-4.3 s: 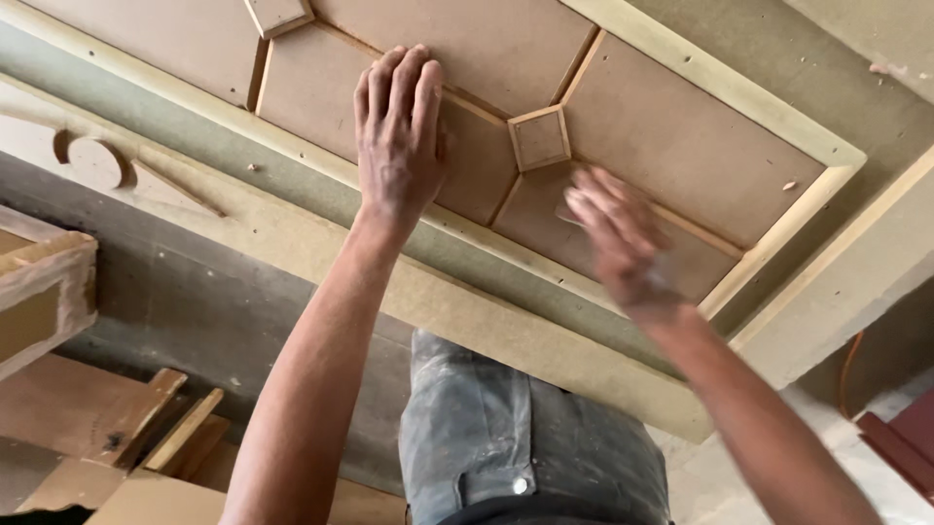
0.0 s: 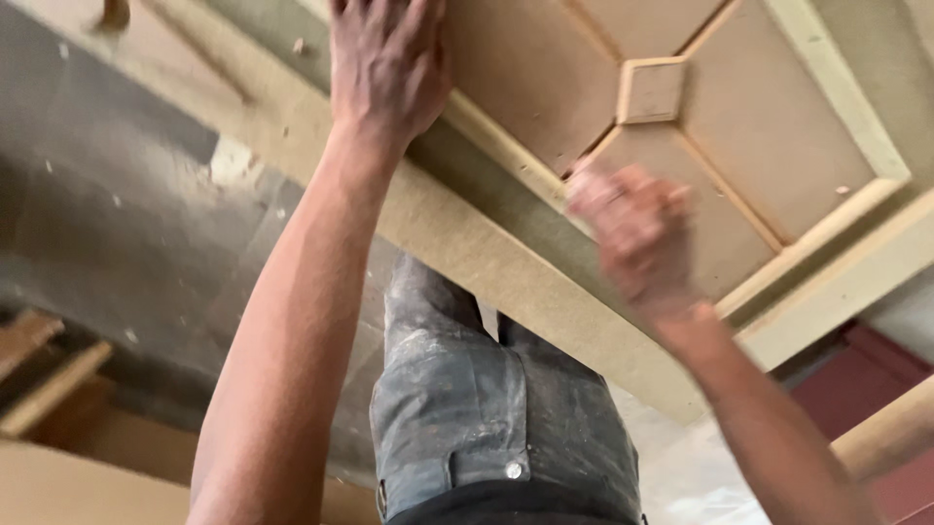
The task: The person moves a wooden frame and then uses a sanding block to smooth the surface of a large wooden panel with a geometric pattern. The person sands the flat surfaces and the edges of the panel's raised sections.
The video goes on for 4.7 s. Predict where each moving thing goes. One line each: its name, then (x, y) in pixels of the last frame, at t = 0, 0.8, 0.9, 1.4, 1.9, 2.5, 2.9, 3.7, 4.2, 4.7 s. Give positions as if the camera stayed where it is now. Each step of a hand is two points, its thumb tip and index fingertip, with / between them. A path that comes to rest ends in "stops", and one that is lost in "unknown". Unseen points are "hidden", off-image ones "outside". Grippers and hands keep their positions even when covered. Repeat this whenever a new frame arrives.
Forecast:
folded maroon sandpaper with green backing: (587, 197) (611, 206) (629, 188) (612, 202) (627, 196) (633, 191) (621, 197) (656, 179) (665, 176) (688, 45)
right hand: (617, 193)/(593, 177) (591, 216)/(649, 193) (586, 221)/(647, 196) (593, 222)/(651, 201) (597, 219)/(649, 199) (601, 215)/(654, 195) (595, 224)/(643, 208) (624, 196)/(662, 198) (641, 192)/(668, 192) (660, 92)/(757, 61)

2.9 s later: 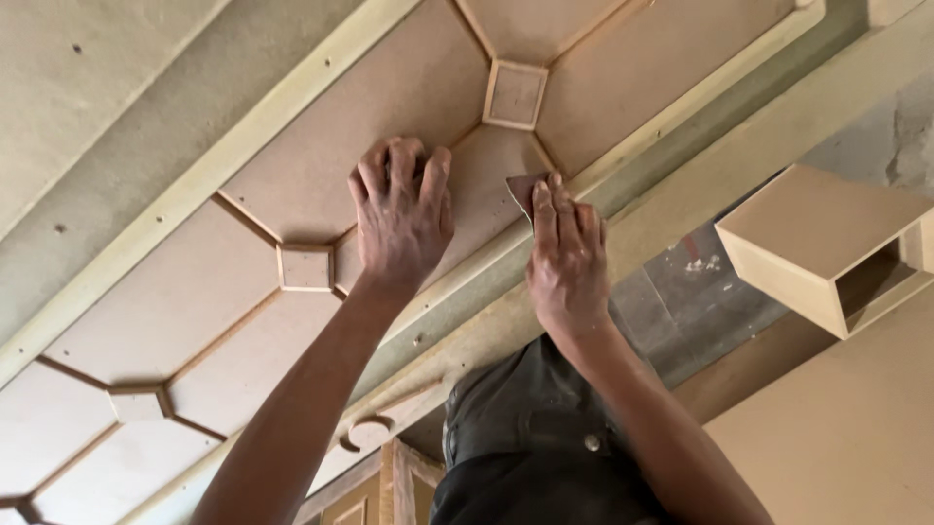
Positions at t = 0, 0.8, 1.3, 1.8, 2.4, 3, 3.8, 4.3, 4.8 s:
folded maroon sandpaper with green backing: (528, 194) (518, 160) (503, 185) (372, 215) (317, 144) (330, 123) (301, 95) (298, 84) (285, 76)
left hand: (440, 188)/(443, 153) (445, 188)/(450, 153) (438, 201)/(447, 183) (367, 181)/(356, 177) (340, 126)/(304, 145) (353, 118)/(314, 128) (316, 83)/(287, 96) (313, 81)/(286, 83) (307, 71)/(275, 79)
right hand: (548, 223)/(547, 176) (526, 197)/(540, 159) (509, 216)/(522, 181) (399, 260)/(376, 202) outside outside outside outside outside

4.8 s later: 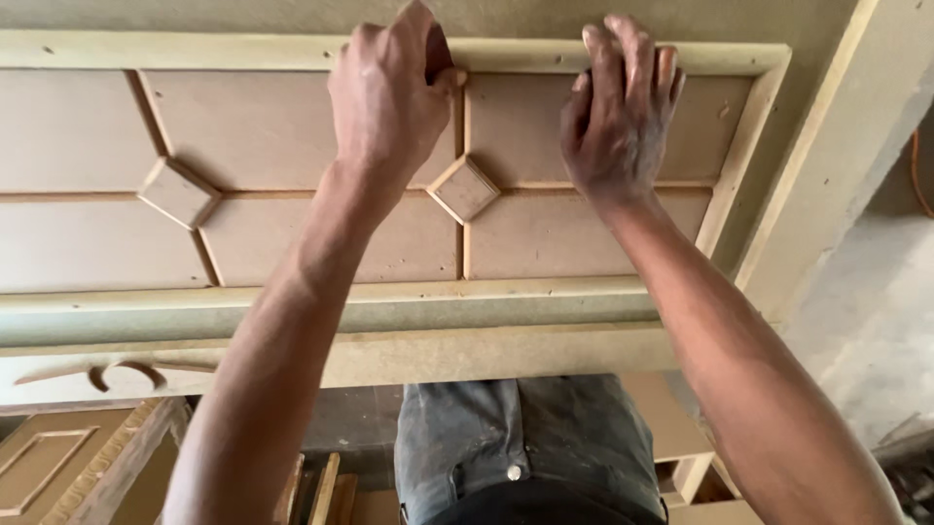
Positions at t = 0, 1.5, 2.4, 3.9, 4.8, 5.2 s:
folded maroon sandpaper with green backing: (436, 52) (452, 106) (467, 91) outside outside outside
left hand: (456, 65)/(427, 47) (453, 114)/(434, 87) (462, 101)/(453, 61) unknown
right hand: (590, 77)/(599, 27) (578, 79)/(589, 27) (534, 127)/(540, 50) outside/(496, 520) outside/(344, 491) outside/(320, 479)

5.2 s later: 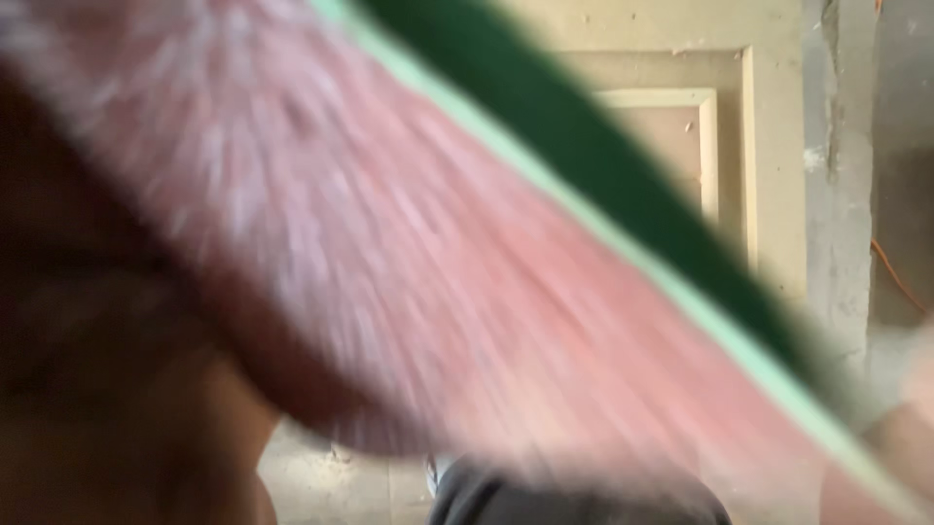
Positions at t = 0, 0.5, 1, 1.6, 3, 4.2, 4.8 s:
folded maroon sandpaper with green backing: (452, 248) (583, 237) (599, 87) (593, 94) (598, 72) (589, 103) (547, 150)
left hand: (129, 38)/outside (573, 210)/(574, 199) (497, 124)/(496, 94) (496, 127)/(497, 87) (498, 127)/(499, 83) (495, 120)/(493, 86) (361, 175)/(341, 139)
right hand: (570, 300)/(557, 216) (587, 201)/(552, 214) (572, 102)/(595, 98) (570, 106)/(597, 89) (578, 89)/(597, 83) (568, 113)/(590, 90) (536, 167)/(548, 141)

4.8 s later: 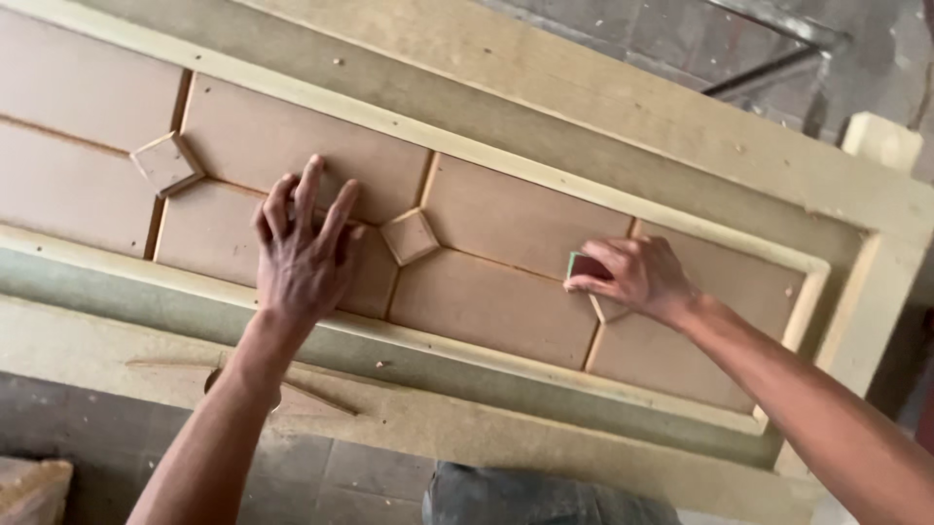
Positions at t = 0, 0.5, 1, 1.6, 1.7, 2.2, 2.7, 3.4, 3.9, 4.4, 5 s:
folded maroon sandpaper with green backing: (587, 270) (548, 274) (560, 274) (581, 271) (547, 260) (532, 235) (541, 298) (555, 296) (555, 298) (553, 303) (551, 307)
right hand: (568, 285)/(591, 258) (516, 285)/(546, 257) (523, 282)/(551, 262) (560, 286)/(587, 262) (539, 277)/(564, 256) (528, 252)/(552, 238) (559, 300)/(537, 281) (576, 310)/(556, 284) (564, 306)/(549, 284) (566, 312)/(545, 289) (573, 321)/(554, 295)

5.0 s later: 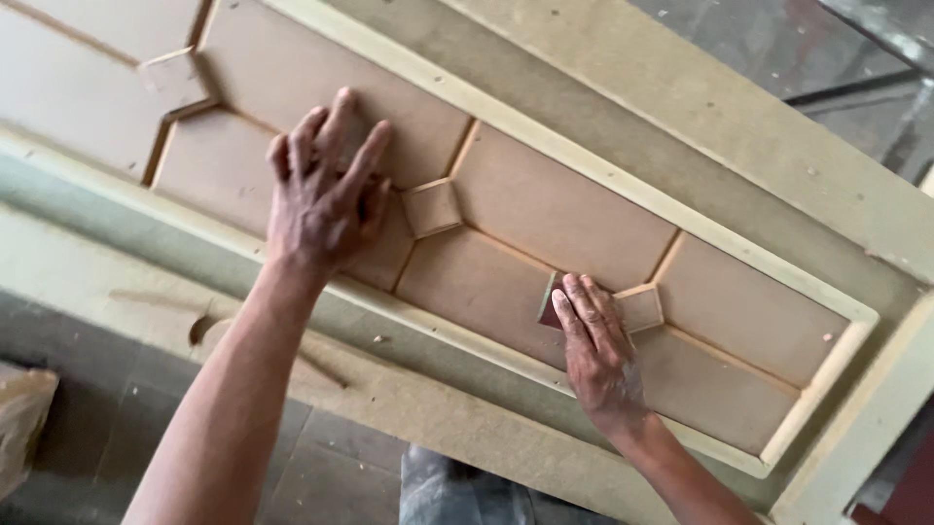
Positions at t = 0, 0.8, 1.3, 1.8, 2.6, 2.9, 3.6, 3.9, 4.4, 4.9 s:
folded maroon sandpaper with green backing: (556, 300) (519, 288) (508, 287) (483, 265) (532, 278) (534, 288) (497, 270) (450, 246) (505, 275) (495, 269)
left hand: (375, 179)/(381, 116) (377, 185)/(378, 128) (377, 183)/(379, 124) (379, 180)/(381, 122) (350, 167)/(351, 107) (357, 169)/(356, 110) (369, 175)/(366, 114) (377, 175)/(375, 113) (378, 171)/(373, 109) (371, 171)/(371, 110)
right hand: (576, 319)/(562, 288) (517, 296)/(497, 271) (510, 290)/(488, 262) (512, 293)/(485, 267) (546, 302)/(526, 274) (550, 308)/(531, 282) (514, 294)/(489, 266) (488, 270)/(459, 241) (521, 291)/(499, 264) (515, 292)/(494, 264)

